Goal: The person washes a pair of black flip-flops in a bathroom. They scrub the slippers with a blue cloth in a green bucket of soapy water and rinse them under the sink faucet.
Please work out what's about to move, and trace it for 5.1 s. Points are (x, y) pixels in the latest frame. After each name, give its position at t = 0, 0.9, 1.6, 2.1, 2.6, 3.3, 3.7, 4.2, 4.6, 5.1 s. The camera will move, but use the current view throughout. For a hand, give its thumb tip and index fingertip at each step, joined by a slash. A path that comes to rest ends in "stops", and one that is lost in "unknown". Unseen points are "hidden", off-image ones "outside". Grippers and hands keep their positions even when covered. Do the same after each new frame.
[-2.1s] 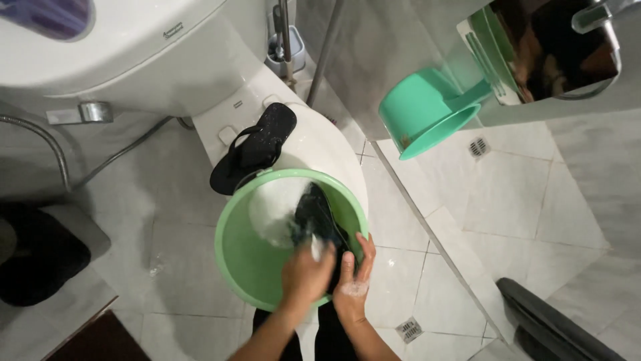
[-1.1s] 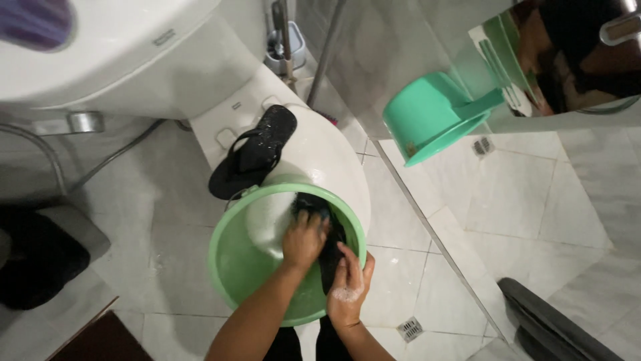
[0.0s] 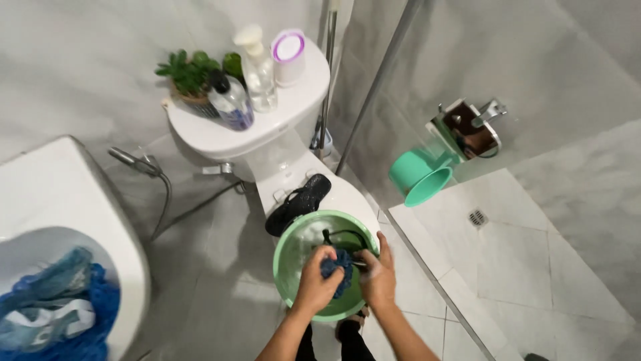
black flip-flop: (353, 259) (383, 254) (271, 202) (39, 219) outside outside outside outside outside outside
dark blue cloth: (338, 269) (347, 253) (178, 259) outside outside outside outside outside outside outside
left hand: (338, 271)/(335, 259) (359, 239)/(349, 231) (209, 261)/(184, 245) outside outside outside outside outside outside outside
right hand: (364, 271)/(358, 257) (437, 272)/(414, 260) (293, 233)/(264, 234) (78, 245)/(71, 266) outside outside outside outside outside outside

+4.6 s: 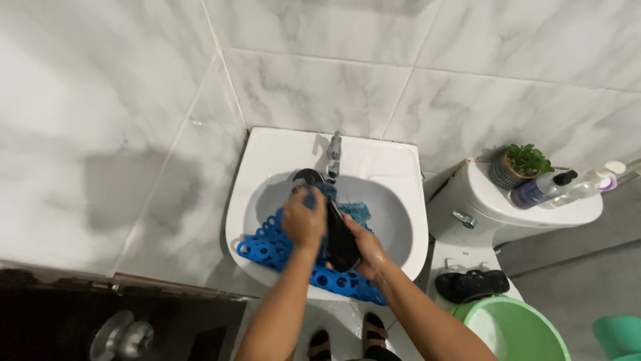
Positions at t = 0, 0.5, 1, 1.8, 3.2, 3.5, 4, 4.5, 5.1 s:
black flip-flop: (334, 223) (328, 224) (329, 208) (329, 208) (329, 208) (329, 208) (329, 208) hidden hidden
black flip-flop: (472, 285) (472, 285) (472, 285) (477, 291) (498, 283) (585, 331) outside outside outside
dark blue cloth: (319, 197) (310, 206) (437, 208) (423, 285) (471, 297) (529, 327) (555, 343) (477, 324) (505, 336)
left hand: (315, 191)/(310, 195) (310, 199)/(305, 204) (435, 188)/(436, 190) (448, 303)/(462, 295) (476, 303)/(477, 293) (532, 339)/(546, 329) (565, 348)/(552, 335) (466, 342)/(475, 327) (501, 343)/(499, 336)
right hand: (343, 207)/(331, 225) (347, 211)/(333, 231) (434, 259)/(426, 254) (500, 337)/(505, 317) (574, 332)/(571, 322) (634, 341)/(629, 336) outside outside outside

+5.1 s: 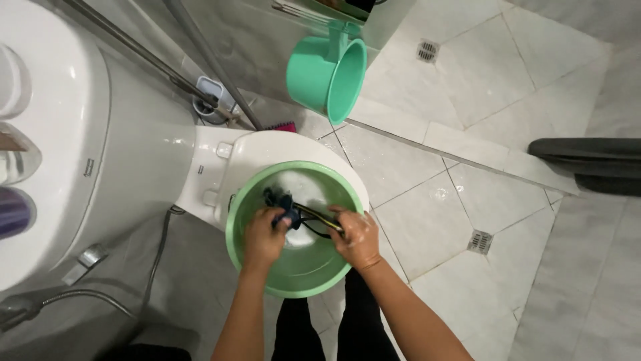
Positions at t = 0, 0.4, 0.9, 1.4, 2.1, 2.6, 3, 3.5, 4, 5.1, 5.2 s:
black flip-flop: (314, 217) (329, 224) (319, 223) (321, 219) (319, 221) (330, 223) (321, 219) (310, 218) (313, 211) (299, 215) (297, 213)
dark blue cloth: (284, 211) (306, 204) (306, 202) (299, 201) (310, 206) (306, 214) (304, 205) (285, 187) (272, 204) (326, 244) (322, 233)
left hand: (289, 223)/(284, 215) (321, 208)/(319, 201) (316, 197)/(301, 195) (305, 202)/(302, 197) (306, 195)/(297, 206) (321, 205)/(320, 217) (310, 193)/(304, 206) (291, 187)/(281, 185) (292, 230)/(276, 207) (318, 222)/(319, 219) (317, 217)/(315, 215)
right hand: (326, 225)/(333, 222) (330, 229)/(333, 216) (322, 228)/(323, 218) (322, 223)/(327, 219) (321, 225)/(323, 218) (329, 221)/(332, 221) (324, 227)/(327, 222) (325, 230)/(329, 225) (330, 217)/(334, 215) (332, 227)/(320, 213) (333, 227)/(319, 213)

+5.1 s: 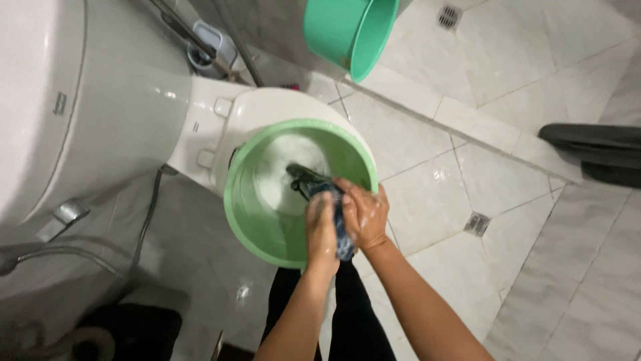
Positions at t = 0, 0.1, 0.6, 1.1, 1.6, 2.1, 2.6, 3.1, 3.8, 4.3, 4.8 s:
black flip-flop: (309, 182) (306, 179) (312, 180) (321, 200) (324, 188) (306, 180) (325, 186) (319, 181) (312, 180) stops
dark blue cloth: (335, 216) (331, 203) (336, 199) (284, 163) (287, 173) (330, 207) (309, 174) (301, 164) (301, 174) (282, 158) (316, 222)
left hand: (329, 191)/(329, 188) (327, 186)/(324, 184) (338, 198)/(338, 194) (290, 188)/(289, 171) (299, 199)/(290, 189) (328, 233)/(325, 200) (312, 172)/(308, 178) (302, 158)/(296, 161) (318, 182)/(320, 184) (282, 159)/(272, 160) (320, 240)/(307, 220)
right hand: (346, 196)/(332, 180) (347, 197)/(331, 181) (352, 192)/(340, 179) (344, 229)/(326, 195) (333, 224)/(344, 195) (341, 217)/(339, 195) (343, 208)/(343, 198) (333, 208)/(345, 204) (340, 214)/(343, 209) (333, 202)/(346, 206) (345, 199)/(346, 187)

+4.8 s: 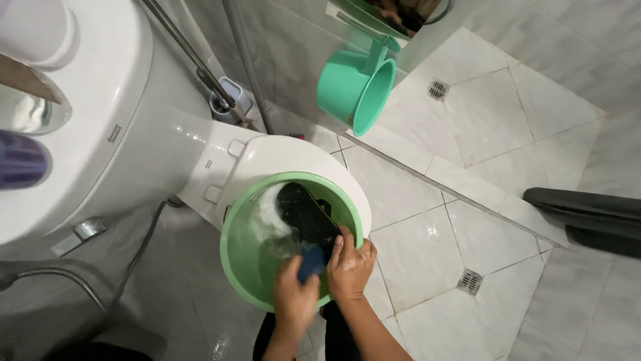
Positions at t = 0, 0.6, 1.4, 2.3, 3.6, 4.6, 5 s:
black flip-flop: (309, 219) (308, 217) (308, 227) (304, 220) (218, 249) (263, 203) (281, 239)
dark blue cloth: (311, 261) (323, 236) (313, 249) hidden (303, 261) (272, 297) (273, 349)
left hand: (313, 279)/(302, 259) (327, 235)/(328, 245) (307, 256)/(306, 254) unknown
right hand: (340, 238)/(342, 226) (343, 241)/(343, 231) (327, 239)/(345, 238) (370, 291)/(358, 261) (350, 235)/(332, 255) (341, 226)/(284, 189) (327, 166)/(256, 207)

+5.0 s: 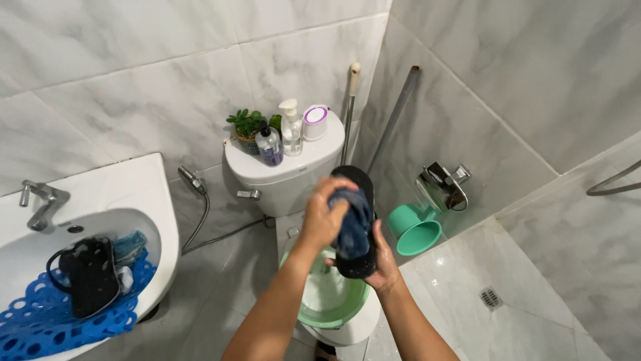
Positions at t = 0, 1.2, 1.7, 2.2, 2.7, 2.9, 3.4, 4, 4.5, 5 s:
black flip-flop: (356, 221) (347, 234) (331, 221) (261, 225) (130, 236) (118, 262) (123, 272) stops
dark blue cloth: (353, 221) (319, 190) (345, 217) (187, 217) (128, 266) (106, 267) (55, 220) (328, 237) (379, 233) (380, 222)
teal water dipper: (414, 230) (414, 230) (414, 230) (414, 230) (414, 230) (414, 230) (414, 230) (414, 230) (410, 236) (391, 239)
left hand: (345, 201)/(356, 187) (317, 159)/(305, 161) (344, 210)/(339, 213) (148, 185)/(162, 190) (155, 269)/(131, 260) (107, 259)/(95, 261) (41, 206)/(34, 203) (319, 195)/(320, 206) (381, 202)/(370, 211) (384, 205)/(375, 212)
right hand: (381, 214)/(347, 217) (366, 226)/(335, 234) (357, 229)/(343, 233) (267, 245)/(288, 208) (166, 257)/(164, 244) (156, 276)/(153, 270) (112, 259)/(111, 243) (397, 241)/(400, 236) (385, 243)/(402, 245) (374, 259)/(373, 258)

